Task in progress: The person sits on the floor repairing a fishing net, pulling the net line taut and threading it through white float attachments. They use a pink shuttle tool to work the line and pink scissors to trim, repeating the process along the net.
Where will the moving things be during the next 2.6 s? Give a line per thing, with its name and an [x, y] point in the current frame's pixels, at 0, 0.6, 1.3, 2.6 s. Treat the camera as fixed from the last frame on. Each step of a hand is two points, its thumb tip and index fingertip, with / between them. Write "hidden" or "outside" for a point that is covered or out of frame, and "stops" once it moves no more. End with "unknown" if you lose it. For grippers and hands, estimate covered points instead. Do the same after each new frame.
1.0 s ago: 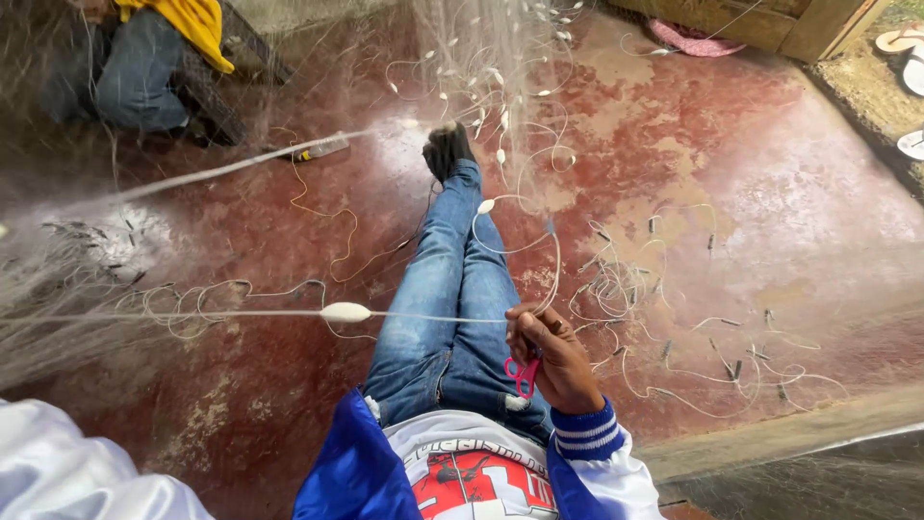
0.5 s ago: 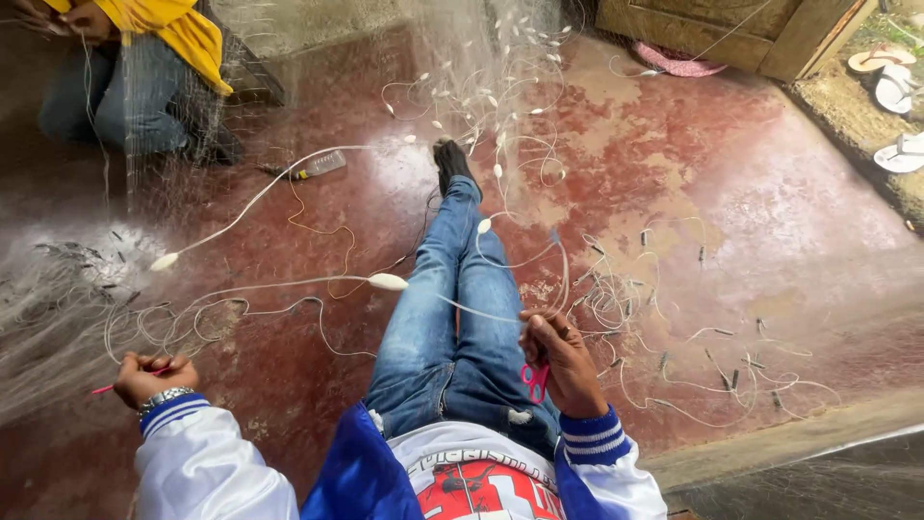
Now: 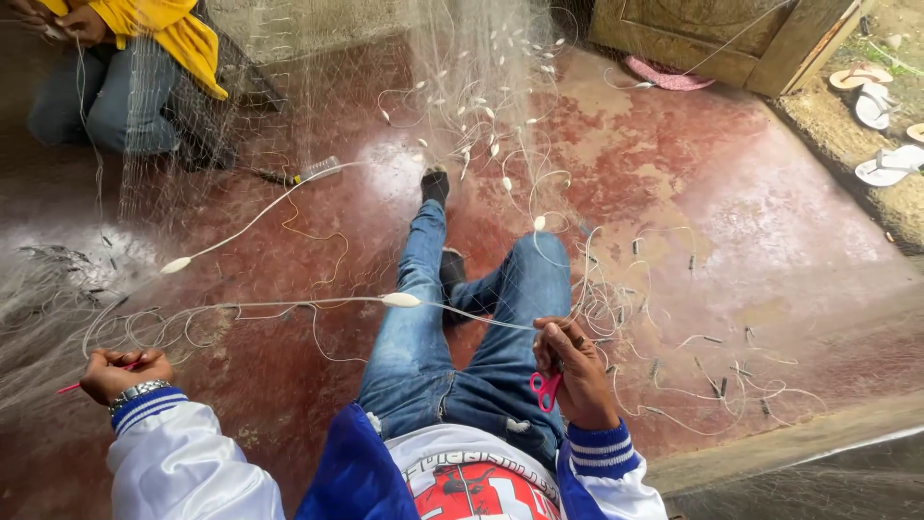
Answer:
pink scissors: [544, 389] [531, 393] [500, 406] [580, 345]
pink net shuttle: [98, 376] [168, 344] [426, 346] [180, 394]
fishing net line with white floats: [400, 300] [413, 262] [408, 273] [236, 272]
left hand: [116, 356]/[113, 368] [184, 314]/[193, 324] [448, 341]/[471, 339] [204, 384]/[242, 410]
right hand: [550, 329]/[539, 325] [534, 335]/[522, 333] [487, 350]/[476, 345] [624, 303]/[628, 306]

